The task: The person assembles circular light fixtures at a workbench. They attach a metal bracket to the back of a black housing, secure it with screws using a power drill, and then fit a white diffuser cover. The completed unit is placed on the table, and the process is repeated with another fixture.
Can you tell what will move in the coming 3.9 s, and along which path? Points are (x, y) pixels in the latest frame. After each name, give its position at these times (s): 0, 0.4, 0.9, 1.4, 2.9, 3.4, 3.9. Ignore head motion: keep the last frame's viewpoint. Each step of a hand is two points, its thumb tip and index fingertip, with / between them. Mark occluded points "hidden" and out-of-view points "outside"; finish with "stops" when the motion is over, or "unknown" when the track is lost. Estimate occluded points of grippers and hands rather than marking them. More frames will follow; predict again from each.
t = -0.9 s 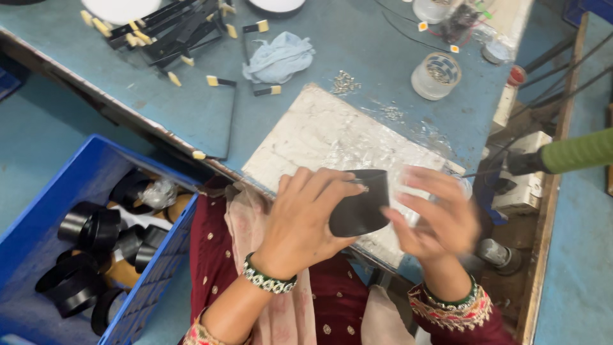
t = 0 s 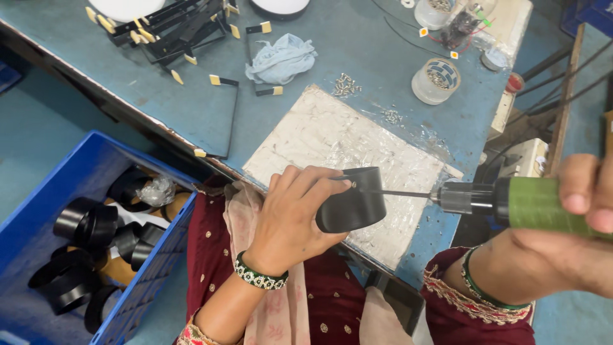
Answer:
black round light fixture housing: (343, 199) (344, 201) (343, 200) (345, 202) (342, 186) (308, 152) (290, 68)
green electric screwdriver: (541, 204) (547, 203) (537, 197) (525, 194) hidden (496, 224) outside
left hand: (343, 230)/(346, 186) (344, 233)/(348, 189) (344, 230)/(346, 186) (354, 226)/(353, 172) (359, 221)/(373, 160) (300, 181)/(338, 139) (276, 78)/(285, 40)
right hand: outside/(581, 198) outside/(584, 199) (611, 231)/(571, 199) outside/(579, 196) unknown

